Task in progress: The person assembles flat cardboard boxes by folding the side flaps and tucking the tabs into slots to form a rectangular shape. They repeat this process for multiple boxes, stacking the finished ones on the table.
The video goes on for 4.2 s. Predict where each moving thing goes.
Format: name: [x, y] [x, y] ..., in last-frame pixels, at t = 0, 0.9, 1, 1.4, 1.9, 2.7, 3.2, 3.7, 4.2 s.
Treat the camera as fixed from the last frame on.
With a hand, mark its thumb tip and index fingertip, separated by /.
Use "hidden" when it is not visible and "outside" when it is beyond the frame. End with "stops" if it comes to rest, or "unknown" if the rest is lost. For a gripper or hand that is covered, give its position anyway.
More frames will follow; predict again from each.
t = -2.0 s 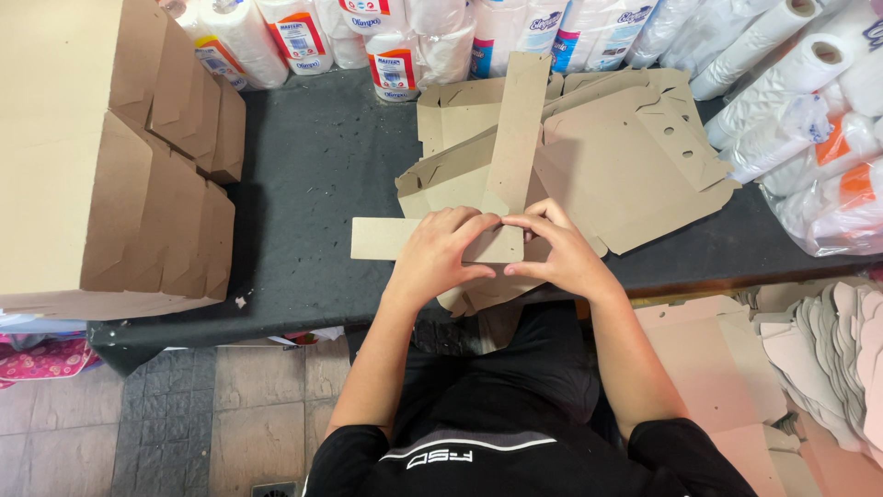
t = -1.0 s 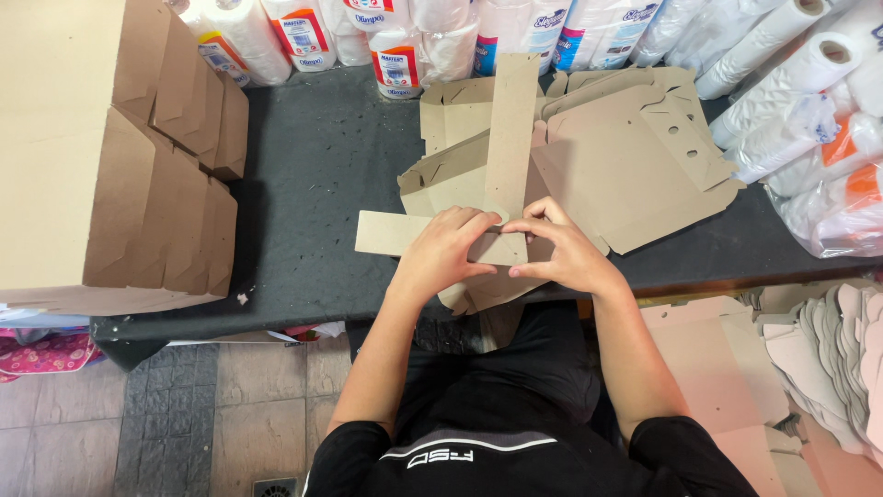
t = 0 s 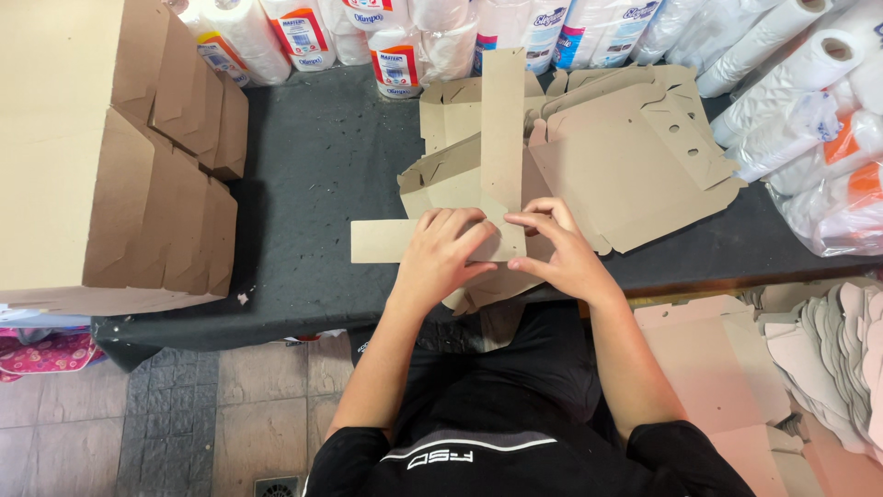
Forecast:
brown cardboard box with hinged lid: [494, 204] [458, 182] [452, 182] [452, 196] [456, 198] [473, 207] [485, 228] [483, 240] [491, 239]
left hand: [489, 268]/[492, 230] [497, 248]/[499, 248] [498, 250]/[500, 247] [468, 264]/[471, 250] [404, 241]/[390, 230] [423, 265]/[395, 214] [427, 255]/[407, 216] [407, 243]/[409, 236] [407, 236]/[415, 239]
right hand: [506, 264]/[509, 219] [513, 233]/[531, 189] [512, 233]/[526, 192] [507, 247]/[515, 217] [506, 243]/[524, 216] [517, 256]/[542, 203] [537, 234]/[552, 194] [537, 236]/[549, 205] [545, 244]/[571, 194]

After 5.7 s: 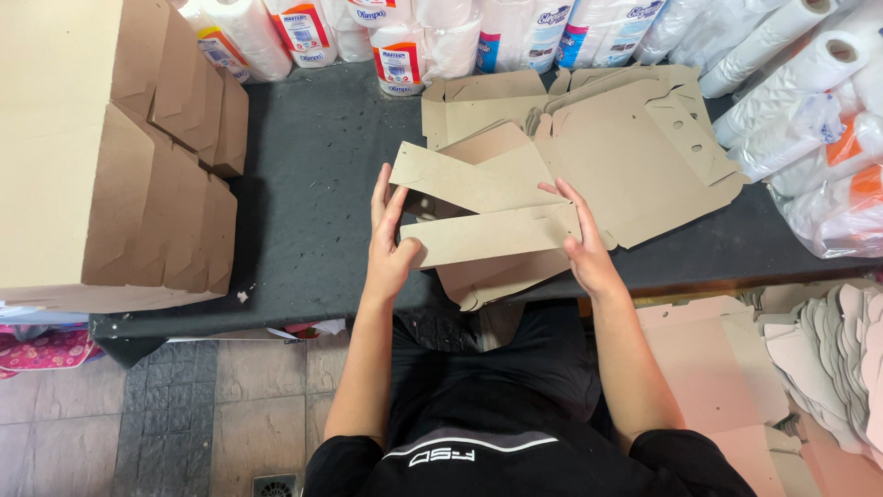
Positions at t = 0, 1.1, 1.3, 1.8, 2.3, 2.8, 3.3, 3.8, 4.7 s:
brown cardboard box with hinged lid: [483, 210] [527, 217] [539, 215] [520, 232] [504, 230] [504, 209] [500, 232] [498, 246] [497, 245]
left hand: [412, 245]/[407, 181] [496, 293]/[492, 291] [496, 287]/[489, 293] [456, 220]/[472, 228] [432, 199]/[444, 201] [417, 212]/[392, 187] [421, 263]/[403, 186] [435, 229]/[407, 177] [426, 217]/[403, 173]
right hand: [575, 244]/[560, 179] [578, 185]/[616, 139] [627, 172]/[655, 133] [540, 243]/[573, 180] [511, 286]/[514, 224] [568, 239]/[612, 173] [581, 221]/[597, 189] [574, 222]/[554, 203] [586, 218]/[550, 209]

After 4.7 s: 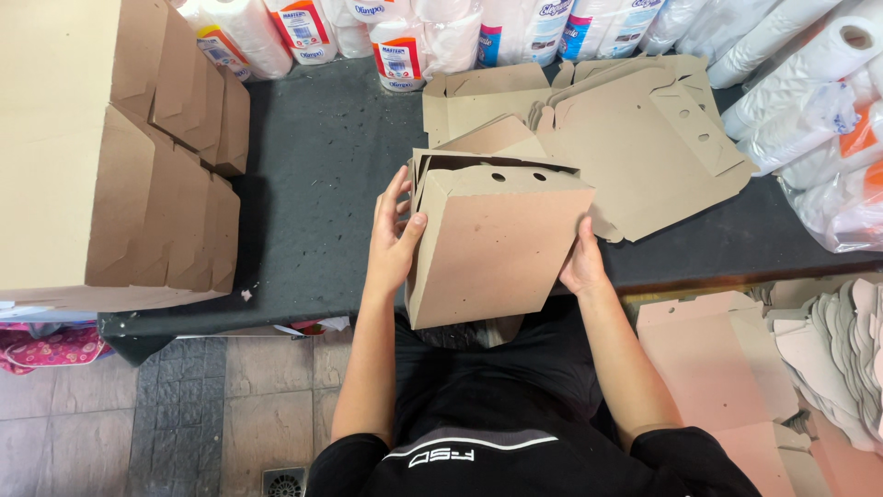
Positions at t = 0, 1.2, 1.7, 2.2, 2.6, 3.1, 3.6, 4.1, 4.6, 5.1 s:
brown cardboard box with hinged lid: [497, 242] [502, 241] [491, 231] [479, 218] [467, 217] [482, 219] [483, 218] [486, 222] [469, 232] [448, 218]
left hand: [424, 215]/[401, 170] [419, 207]/[412, 171] [397, 198]/[388, 176] [366, 189]/[368, 172] [350, 188]/[353, 173] [388, 204]/[389, 180] [389, 204]/[390, 179] [395, 208]/[401, 185] [421, 230]/[388, 182] [378, 241]/[351, 206]
right hand: [589, 214]/[552, 205] [601, 198]/[565, 185] [554, 224]/[583, 172] [580, 239]/[599, 193] [583, 251]/[600, 199] [557, 204]/[568, 166] [552, 195]/[577, 157] [552, 192]/[568, 163] [526, 227]/[537, 187] [511, 239]/[522, 195]

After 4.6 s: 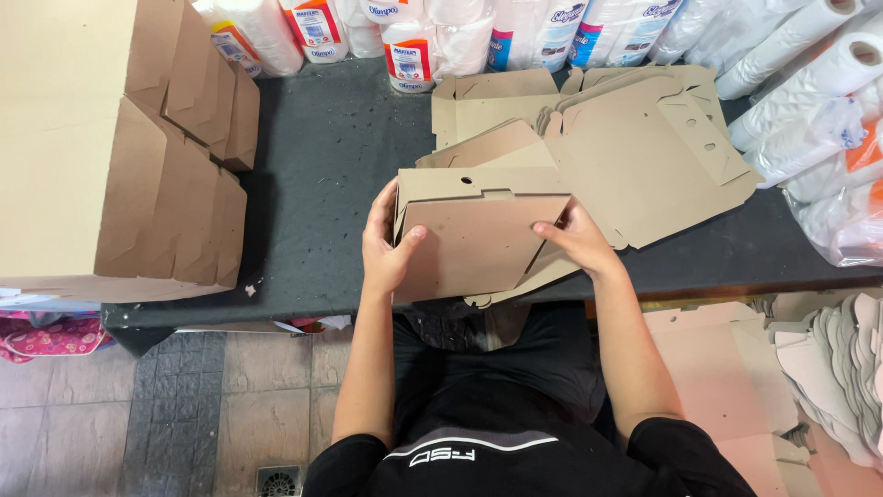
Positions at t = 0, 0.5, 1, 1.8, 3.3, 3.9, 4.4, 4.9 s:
brown cardboard box with hinged lid: [476, 232] [459, 216] [424, 218] [326, 205] [306, 103] stops
left hand: [428, 229]/[397, 180] [385, 238]/[359, 203] [358, 278]/[350, 270] [347, 248]/[338, 253] [320, 142]/[316, 150] [314, 152]/[312, 160] [355, 182]/[349, 176] [394, 235]/[393, 232]
right hand: [532, 229]/[544, 190] [517, 240]/[530, 197] [469, 263]/[438, 255] [401, 282]/[394, 263] [401, 265]/[397, 259] [400, 265]/[396, 259] [400, 267]/[396, 262] [409, 268]/[407, 263]

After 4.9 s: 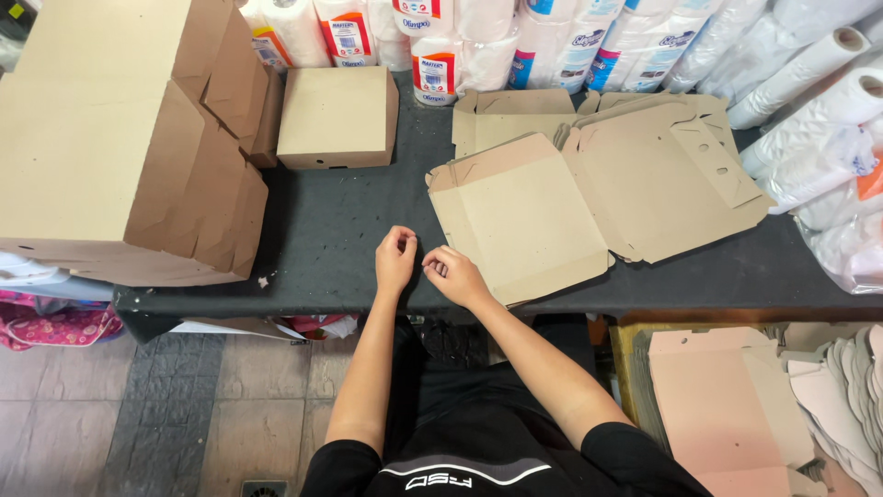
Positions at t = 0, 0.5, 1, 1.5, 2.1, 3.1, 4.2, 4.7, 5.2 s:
die-cut cardboard box blank: [590, 197] [590, 197] [587, 195] [588, 193] [593, 211] [591, 205] [585, 212] [582, 220] [569, 227]
left hand: [413, 238]/[412, 236] [466, 286]/[457, 270] [496, 304]/[498, 297] [493, 291]/[495, 289] [504, 284]/[500, 279] [515, 282]/[509, 278] [504, 280]/[493, 274] [482, 265]/[465, 251] [463, 204]/[441, 180]
right hand: [426, 270]/[425, 265] [460, 263]/[455, 256] [527, 289]/[521, 283] [519, 313]/[517, 304] [572, 283]/[564, 260] [543, 268]/[536, 268] [523, 273]/[525, 277] [525, 291]/[519, 285] [525, 331]/[517, 318]

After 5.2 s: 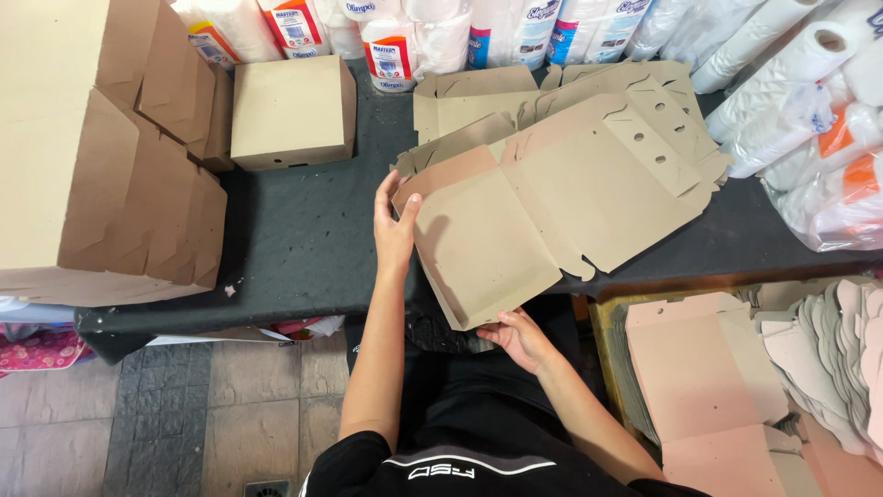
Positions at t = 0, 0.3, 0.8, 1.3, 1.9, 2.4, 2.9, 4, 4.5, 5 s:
die-cut cardboard box blank: [538, 207] [539, 207] [534, 208] [526, 204] [524, 200] [526, 191] [526, 191] [493, 198] [488, 194] [485, 189]
left hand: [417, 196]/[394, 173] [405, 197]/[411, 191] [392, 204]/[410, 204] [404, 210]/[401, 196] [406, 216]/[368, 198] [480, 287]/[457, 258] [475, 291]/[468, 290] [475, 289]/[473, 274] [524, 262]/[523, 250] [531, 244]/[526, 228]
right hand: [499, 316]/[491, 304] [501, 314]/[492, 304] [502, 310]/[492, 302] [496, 314]/[489, 301] [500, 297]/[490, 289] [496, 280]/[489, 271] [510, 285]/[505, 274] [543, 264]/[535, 263] [549, 250]/[539, 260] [541, 254]/[541, 234]

